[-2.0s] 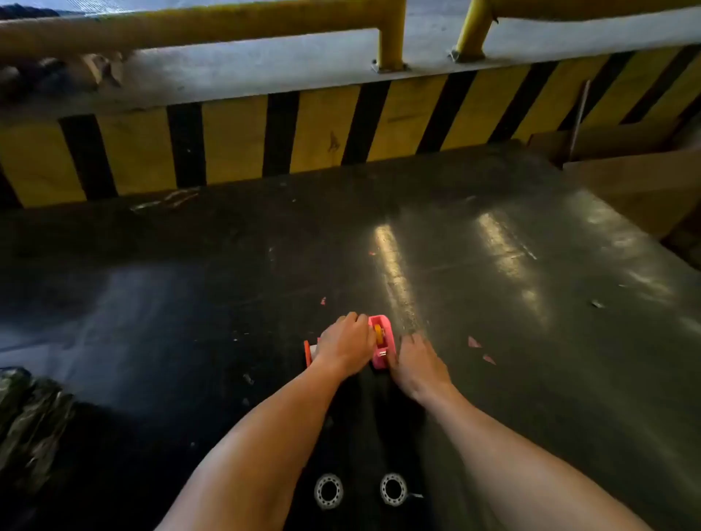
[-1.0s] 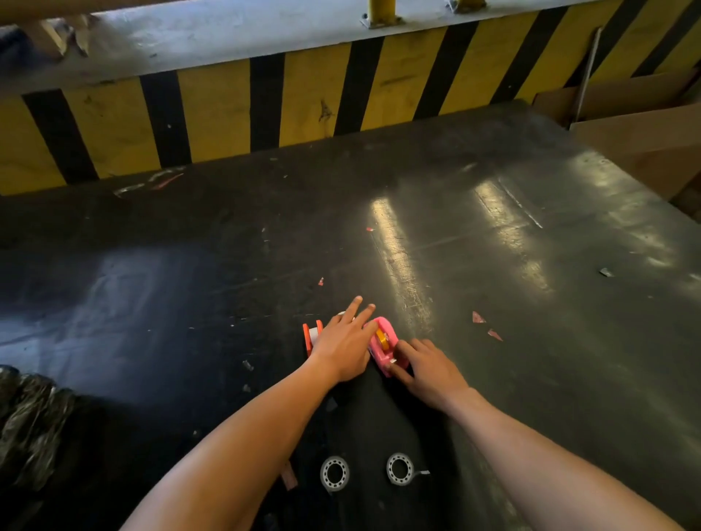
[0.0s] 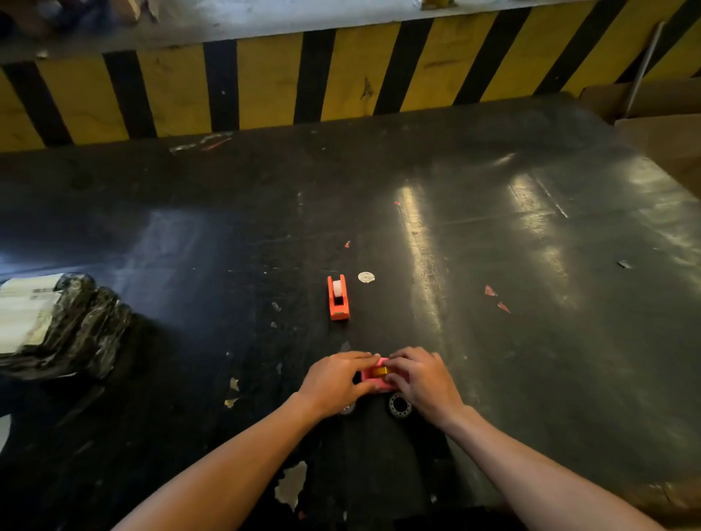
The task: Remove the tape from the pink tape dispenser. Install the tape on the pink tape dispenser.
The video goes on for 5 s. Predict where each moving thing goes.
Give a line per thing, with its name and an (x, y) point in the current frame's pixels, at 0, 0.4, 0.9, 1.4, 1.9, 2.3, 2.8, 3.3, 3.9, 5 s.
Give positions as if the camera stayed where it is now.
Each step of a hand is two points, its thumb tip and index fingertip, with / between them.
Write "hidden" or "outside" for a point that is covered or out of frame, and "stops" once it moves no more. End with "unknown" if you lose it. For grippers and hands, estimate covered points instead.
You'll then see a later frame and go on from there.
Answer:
pink tape dispenser: (379, 376) (379, 378) (386, 361) (382, 357) stops
yellow tape roll: (380, 371) (384, 367) (401, 359) (391, 393) (444, 386) stops
clear plastic spool hub: hidden hidden (400, 357) (387, 388) (359, 380) (352, 379) (342, 378) (338, 360) (369, 377) (368, 395)
clear tape roll with patterned core: (400, 405) (400, 405) (400, 405) (400, 405) (400, 405) (400, 405) (388, 374) (384, 367) (375, 381) (370, 393)
left hand: (383, 382)/(381, 351) (381, 381)/(379, 351) (386, 365)/(384, 338) (390, 395)/(393, 375) (360, 389)/(359, 372) (354, 387)/(352, 371) (342, 383)/(341, 366) (338, 365)/(334, 351) (358, 384)/(364, 363) (366, 399)/(359, 376)
right hand: (388, 376)/(383, 364) (390, 372)/(386, 364) (402, 357)/(404, 355) (395, 380)/(392, 387) (445, 399)/(447, 393) (411, 397)/(396, 375) (384, 363)/(381, 362) (371, 374)/(390, 356) (369, 389)/(375, 350) (373, 394)/(371, 383)

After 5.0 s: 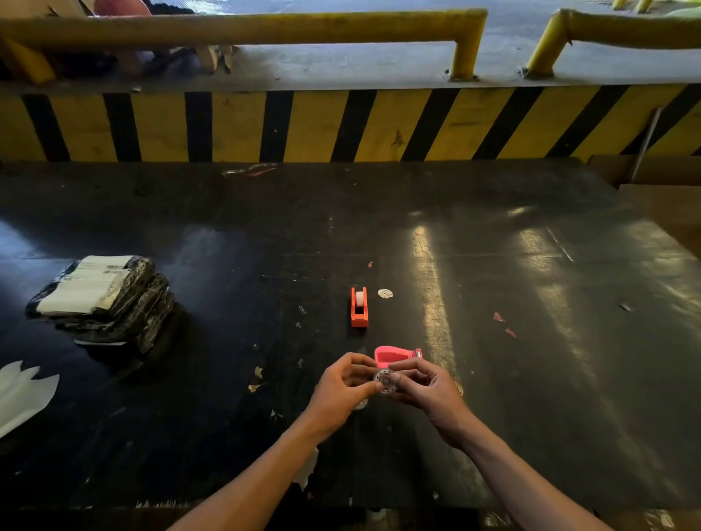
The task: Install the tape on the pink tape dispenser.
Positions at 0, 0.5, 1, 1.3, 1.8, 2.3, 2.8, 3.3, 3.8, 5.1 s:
clear plastic spool hub: (384, 381) (387, 387) (389, 393) (387, 388) (391, 386) (391, 366) (397, 352) hidden hidden hidden
clear tape roll with patterned core: (386, 381) (387, 386) (389, 392) (387, 386) (391, 384) (392, 363) (397, 349) (394, 353) (392, 351) (397, 355)
left hand: (382, 385)/(377, 365) (388, 394)/(380, 377) (384, 397)/(381, 384) (383, 392)/(379, 380) (387, 392)/(384, 381) (387, 372)/(382, 361) (387, 366)/(388, 339) (386, 366)/(388, 347) (381, 367)/(384, 345) (381, 365)/(394, 347)
right hand: (390, 378)/(388, 371) (396, 387)/(391, 375) (393, 396)/(392, 383) (390, 390)/(389, 379) (395, 387)/(394, 378) (394, 363)/(396, 357) (406, 354)/(401, 347) (403, 359)/(398, 356) (396, 360)/(395, 357) (442, 365)/(426, 361)

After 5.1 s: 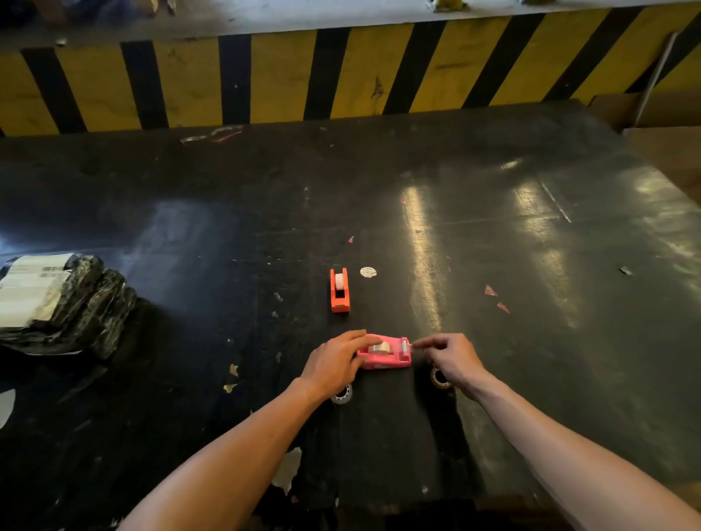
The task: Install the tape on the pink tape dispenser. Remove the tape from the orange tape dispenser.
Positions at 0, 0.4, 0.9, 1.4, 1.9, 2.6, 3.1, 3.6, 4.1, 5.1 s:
pink tape dispenser: (384, 351) (384, 352) (383, 350) (382, 351) (393, 315) (396, 280) (396, 289) stops
orange tape dispenser body: (341, 291) (341, 291) (341, 291) (341, 291) (341, 291) (341, 291) (340, 297) (345, 350) (374, 366) (386, 375)
orange dispenser side cover: (332, 289) (332, 289) (332, 289) (332, 289) (332, 289) (332, 289) (331, 293) (332, 347) (289, 370) (276, 384)
clear tape roll with patterned core: (380, 347) (380, 347) (381, 346) (380, 347) (395, 312) (396, 279) stops
white tape roll: (340, 281) (340, 281) (340, 281) (340, 281) (340, 281) (340, 281) (338, 286) (339, 337) (365, 352) (327, 398)
left hand: (364, 356)/(377, 335) (365, 356)/(376, 336) (364, 361)/(357, 327) (333, 349)/(321, 325) (307, 369)/(295, 340) (305, 367)/(295, 340) (330, 298)/(339, 297) (333, 345)/(331, 346) (295, 375)/(287, 368) (335, 402)/(332, 382)
right hand: (430, 352)/(413, 348) (415, 352)/(412, 351) (415, 358)/(402, 349) (391, 374)/(395, 332) (383, 333)/(405, 317) (380, 283)/(409, 270) (338, 289)/(329, 290) (346, 344)/(347, 336) (372, 359)/(371, 345) (386, 374)/(384, 360)

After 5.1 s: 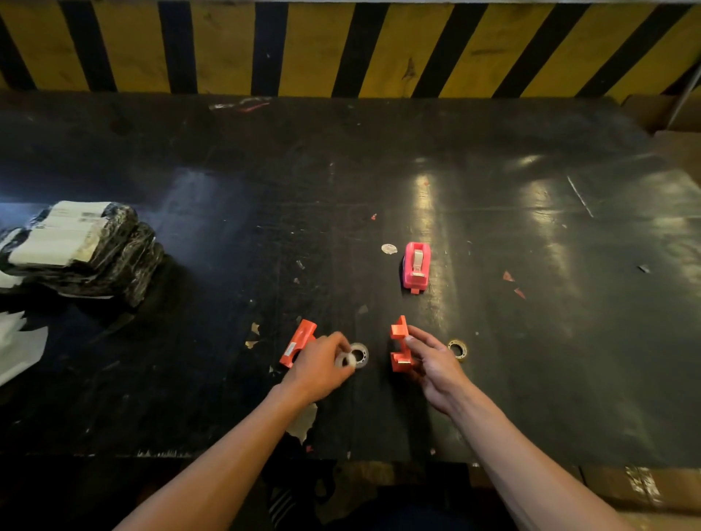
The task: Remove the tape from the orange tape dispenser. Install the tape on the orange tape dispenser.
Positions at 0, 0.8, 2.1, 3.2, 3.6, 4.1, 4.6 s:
orange tape dispenser body: (402, 345) (408, 348) (391, 345) (384, 351) (382, 350) (377, 348) (373, 345)
orange dispenser side cover: (298, 343) (298, 343) (298, 343) (304, 334) (336, 335) (359, 344) (361, 343)
clear tape roll with patterned core: (358, 355) (364, 353) (377, 333) (379, 337) (378, 338) (376, 334) (372, 332)
white tape roll: (346, 360) (330, 385) stops
left hand: (353, 364)/(351, 346) (366, 360)/(368, 337) (378, 346)/(379, 320) (311, 341)/(301, 318) (344, 329)/(330, 313) (367, 336)/(361, 315) (359, 335)/(361, 316)
right hand: (405, 343)/(402, 330) (410, 344)/(407, 332) (390, 337)/(390, 330) (386, 347)/(382, 333) (385, 348)/(382, 333) (380, 345)/(379, 329) (379, 343)/(376, 328)

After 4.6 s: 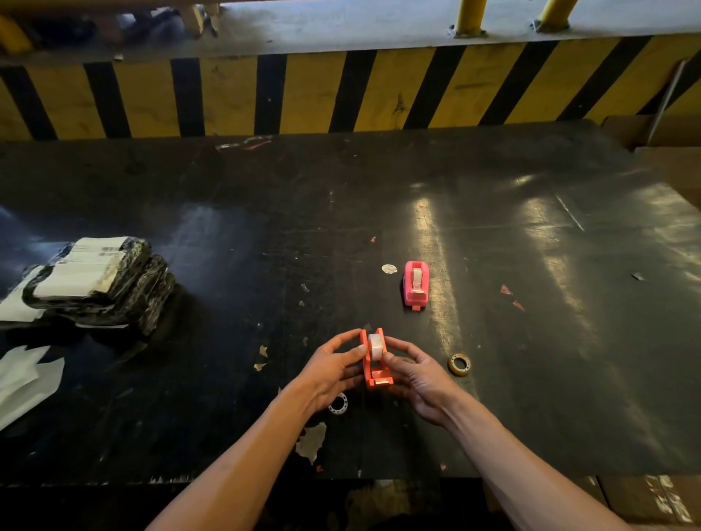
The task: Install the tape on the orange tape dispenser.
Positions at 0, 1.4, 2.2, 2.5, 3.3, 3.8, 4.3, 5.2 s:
orange tape dispenser body: (378, 360) (380, 367) (374, 318) (361, 329) (349, 340) (369, 344) (369, 344) (369, 304)
orange dispenser side cover: (366, 357) (370, 364) (365, 315) (355, 333) (362, 343) (367, 350) (367, 351) (362, 305)
clear tape roll with patterned core: (376, 347) (378, 353) (374, 309) (358, 323) (349, 341) (359, 340) (359, 340) (369, 297)
left hand: (364, 351)/(364, 333) (367, 360)/(365, 337) (313, 359)/(305, 332) (313, 358)/(305, 331) (352, 348)/(349, 329) (350, 348)/(351, 324) (348, 348)/(353, 328) (322, 364)/(315, 336)
right hand: (383, 357)/(379, 343) (376, 374)/(381, 345) (365, 330)/(378, 317) (372, 341)/(368, 317) (352, 326)/(359, 329) (397, 326)/(397, 329) (391, 338)/(389, 342) (367, 321)/(371, 286)

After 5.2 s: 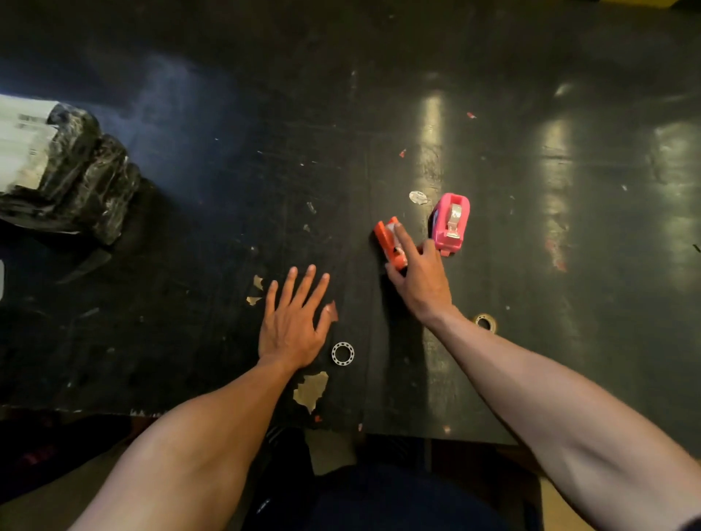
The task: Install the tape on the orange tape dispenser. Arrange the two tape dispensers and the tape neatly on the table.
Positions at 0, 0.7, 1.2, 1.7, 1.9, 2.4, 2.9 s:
orange tape dispenser body: (392, 244) (405, 208) stops
orange dispenser side cover: (384, 245) (396, 206) stops
yellow tape roll: (485, 324) (485, 324) (485, 324) (478, 326) (426, 310) (365, 210) (354, 204)
clear tape roll with patterned core: (393, 235) (406, 201) stops
white tape roll: (343, 354) (343, 354) (343, 354) (343, 354) (336, 316) (312, 211) (314, 204)
left hand: (327, 306)/(322, 272) (328, 306)/(321, 273) (328, 307)/(323, 273) (345, 372)/(356, 337) (340, 330)/(342, 297) (315, 217)/(309, 190) (320, 216)/(307, 176)
right hand: (387, 265)/(399, 222) (386, 222)/(417, 193) (382, 255)/(415, 224) (463, 342)/(463, 315) (414, 324)/(409, 301) (351, 215)/(350, 195) (344, 208)/(360, 179)

